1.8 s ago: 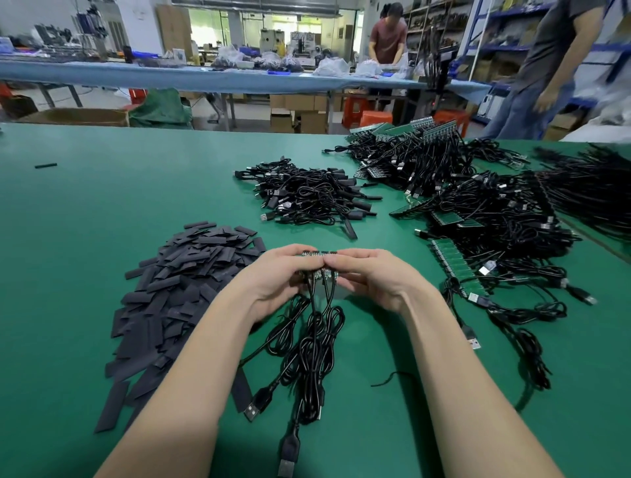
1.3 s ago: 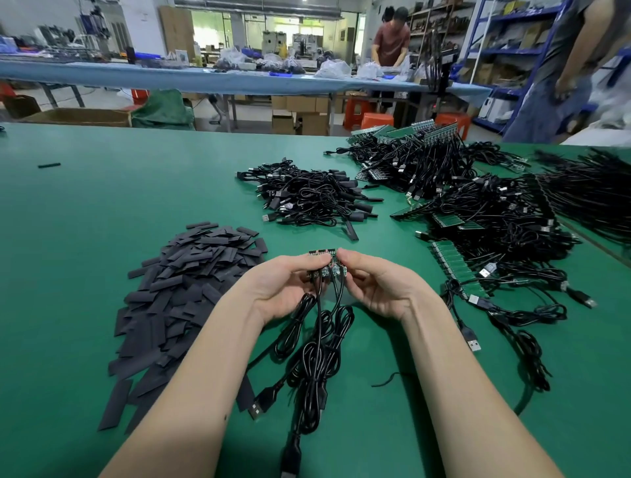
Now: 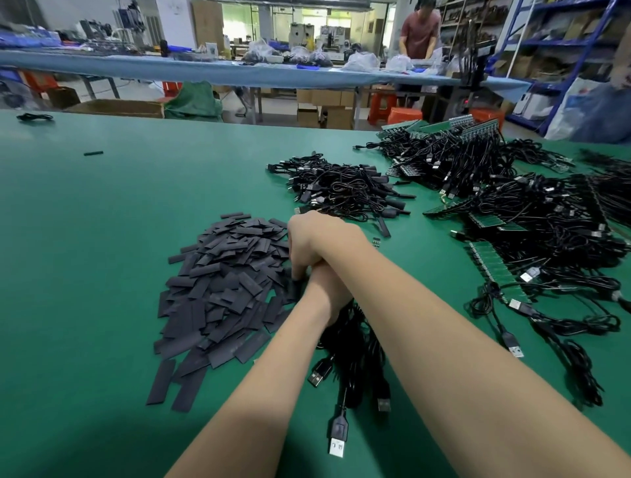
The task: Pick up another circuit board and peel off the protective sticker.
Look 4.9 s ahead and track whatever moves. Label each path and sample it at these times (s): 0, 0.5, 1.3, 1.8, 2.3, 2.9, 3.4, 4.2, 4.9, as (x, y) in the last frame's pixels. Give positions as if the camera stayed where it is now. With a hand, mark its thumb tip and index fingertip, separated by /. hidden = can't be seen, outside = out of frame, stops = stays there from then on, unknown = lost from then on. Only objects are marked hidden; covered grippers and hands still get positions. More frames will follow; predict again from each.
black USB cable with small circuit board: hidden (357, 314) (354, 309) (340, 317) (337, 318) (344, 309) stops
flat black heat-shrink sleeve: hidden (318, 186) (414, 219) (411, 243) (407, 248) (413, 242) (415, 242) (415, 242) (406, 246)
right hand: (294, 276)/(297, 251) (316, 204)/(325, 197) (406, 222)/(406, 214) (408, 247)/(404, 238) (399, 260)/(401, 243) (412, 242)/(410, 239) (411, 240)/(408, 240) (411, 238)/(410, 238) (399, 248)/(389, 247)

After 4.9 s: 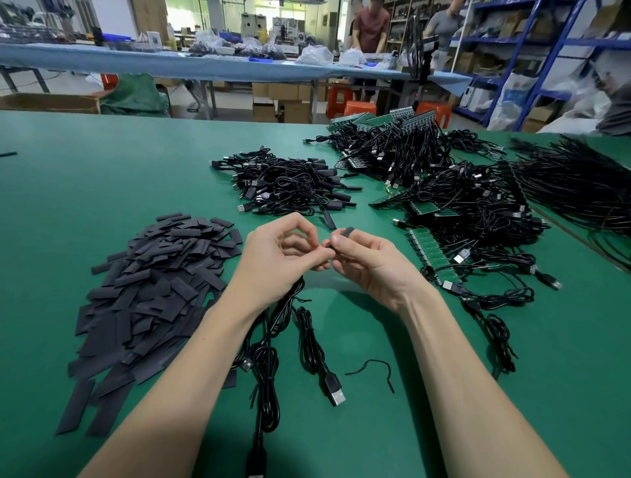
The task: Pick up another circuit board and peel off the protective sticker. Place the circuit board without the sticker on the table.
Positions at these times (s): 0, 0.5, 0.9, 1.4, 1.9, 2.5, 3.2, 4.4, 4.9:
black USB cable with small circuit board: (283, 310) (286, 302) (284, 302) (285, 300) (286, 297) (300, 265) hidden hidden hidden
black USB cable with small circuit board: (311, 348) (311, 348) (311, 348) (311, 348) (311, 348) (311, 348) (313, 350) (322, 332) (322, 320)
black USB cable with small circuit board: (235, 346) (235, 346) (235, 346) (235, 346) (235, 346) (235, 346) (233, 343) (249, 332) (255, 336)
black USB cable with small circuit board: (265, 384) (265, 384) (265, 384) (265, 384) (265, 384) (265, 384) (257, 388) (255, 375) (270, 364)
flat black heat-shrink sleeve: (340, 238) (328, 231) (327, 235) (325, 231) (325, 215) (322, 197) hidden hidden hidden
left hand: (333, 253)/(315, 248) (322, 250)/(306, 243) (321, 250)/(306, 245) (320, 249)/(305, 245) (315, 241)/(300, 238) (304, 212)/(298, 219) (256, 225)/(257, 229) (304, 240)/(316, 235) (318, 250)/(319, 241)
right hand: (333, 241)/(325, 240) (326, 227)/(331, 210) (326, 226)/(329, 214) (325, 224)/(327, 214) (313, 229)/(317, 207) (303, 238)/(298, 245) (260, 296)/(270, 280) (310, 244)/(303, 241) (309, 227)/(316, 225)

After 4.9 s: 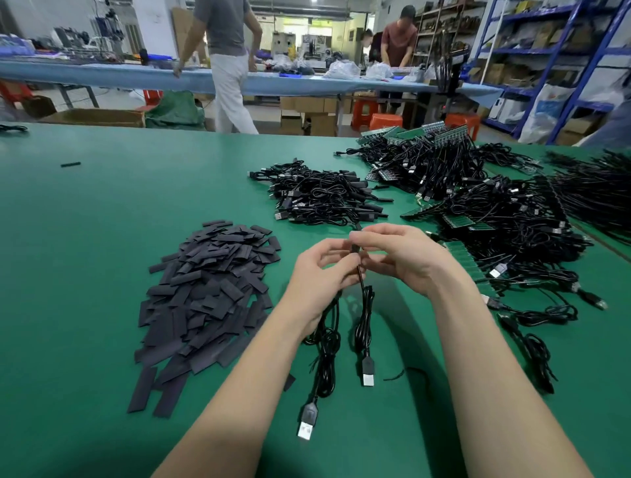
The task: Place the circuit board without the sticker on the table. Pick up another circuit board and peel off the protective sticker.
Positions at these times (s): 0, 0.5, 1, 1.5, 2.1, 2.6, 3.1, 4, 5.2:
black USB cable with small circuit board: (364, 325) (360, 342) (360, 347) (345, 321) (349, 324) (349, 327) (347, 329) (346, 333) (348, 324)
flat black heat-shrink sleeve: hidden hidden hidden (352, 256) (365, 236) (373, 228) (374, 229) (377, 238) (373, 247)
left hand: (357, 259)/(358, 250) (342, 273)/(344, 259) (347, 275)/(352, 263) (340, 258)/(337, 254) (344, 256)/(342, 251) (351, 264)/(353, 259) (351, 263)/(350, 260) (350, 272)/(354, 265) (357, 264)/(351, 259)
right hand: (350, 236)/(355, 235) (276, 280)/(293, 256) (283, 288)/(290, 273) (349, 243)/(350, 247) (366, 242)/(359, 232) (372, 232)/(368, 225) (372, 236)/(369, 224) (376, 242)/(369, 232) (370, 251)/(368, 246)

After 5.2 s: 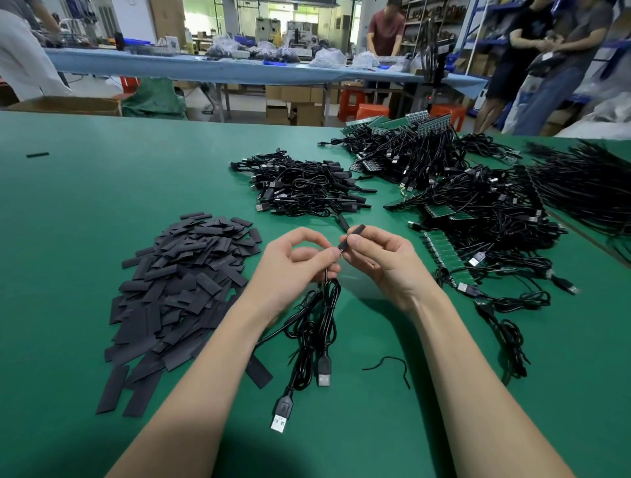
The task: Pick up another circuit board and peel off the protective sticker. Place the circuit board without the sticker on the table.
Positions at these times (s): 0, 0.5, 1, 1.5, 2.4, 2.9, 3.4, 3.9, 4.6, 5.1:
black USB cable with small circuit board: (326, 315) (327, 313) (327, 311) (329, 307) (331, 288) hidden hidden hidden hidden hidden
flat black heat-shrink sleeve: (352, 238) (352, 238) (347, 240) (336, 239) (323, 202) hidden hidden hidden hidden hidden
left hand: (336, 254)/(330, 250) (339, 260)/(338, 257) (337, 257)/(323, 253) (332, 258)/(322, 252) (325, 224)/(314, 225) (328, 281)/(320, 263) (328, 257)/(324, 255) (323, 262)/(315, 262) (311, 273)/(313, 271) unknown
right hand: (349, 242)/(347, 236) (351, 240)/(344, 237) (342, 241)/(337, 238) (334, 239)/(338, 218) (323, 269)/(317, 262) (329, 237)/(340, 246) (330, 255)/(327, 251) (331, 249)/(332, 245) (249, 233)/(245, 233) (257, 245)/(258, 235)

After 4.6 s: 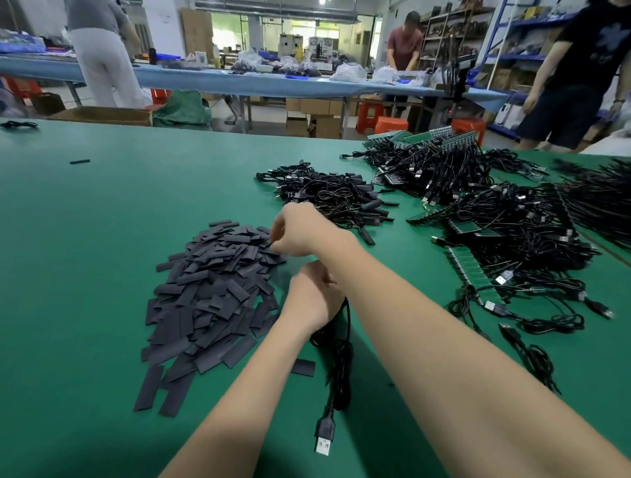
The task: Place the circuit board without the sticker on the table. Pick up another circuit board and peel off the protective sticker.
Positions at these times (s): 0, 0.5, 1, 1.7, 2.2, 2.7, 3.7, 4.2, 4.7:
black USB cable with small circuit board: (323, 337) (322, 334) (321, 330) (315, 335) (310, 338) (304, 340) (307, 339) (308, 337) (317, 324)
black USB cable with small circuit board: (340, 373) (339, 372) (338, 371) (330, 378) (326, 386) (315, 389) (310, 387) (310, 384) (319, 367)
flat black heat-shrink sleeve: hidden hidden (290, 207) (369, 241) (364, 255) (371, 262) (367, 266) (370, 261) (374, 258)
right hand: (276, 243)/(272, 242) (282, 254)/(283, 245) (294, 224)/(297, 229) (366, 242)/(362, 242) (363, 253)/(358, 250) (370, 268)/(363, 260) (364, 272)/(360, 265) (369, 266)/(366, 252) (372, 262)/(368, 252)

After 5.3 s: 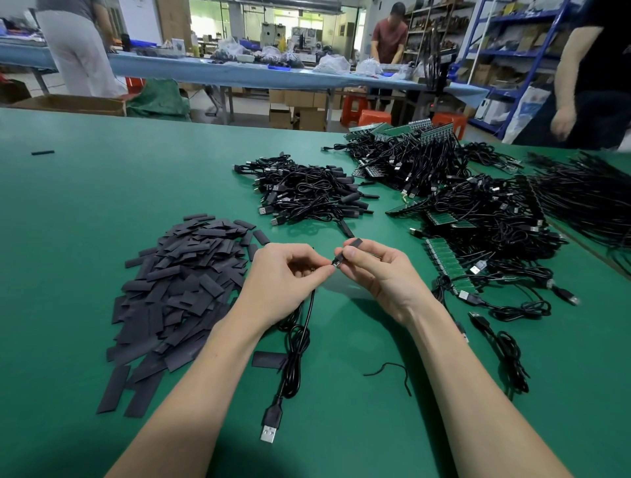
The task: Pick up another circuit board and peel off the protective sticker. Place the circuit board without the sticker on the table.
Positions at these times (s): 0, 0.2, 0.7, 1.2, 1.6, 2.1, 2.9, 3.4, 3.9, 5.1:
black USB cable with small circuit board: (290, 320) (290, 320) (294, 320) (295, 320) (295, 319) (296, 319) (297, 316) (321, 243) hidden hidden
flat black heat-shrink sleeve: (348, 250) (345, 254) (344, 256) (338, 249) (338, 249) (338, 250) (340, 253) (347, 210) hidden hidden
flat black heat-shrink sleeve: hidden hidden hidden hidden hidden hidden hidden (250, 256) (250, 256) (337, 248)
left hand: (331, 269)/(332, 271) (331, 269)/(331, 270) (336, 273)/(328, 270) (331, 271)/(325, 267) (332, 269)/(325, 266) (332, 268)/(328, 264) (324, 262)/(328, 255) (319, 250)/(316, 247) (314, 266)/(313, 260) (325, 271)/(326, 264)
right hand: (346, 251)/(342, 247) (341, 254)/(338, 250) (341, 259)/(335, 256) (334, 248)/(334, 229) (336, 246)/(333, 231) (339, 246)/(335, 231) (340, 248)/(333, 235) (350, 205)/(354, 198) (335, 180)/(348, 171) (340, 241)/(341, 243)

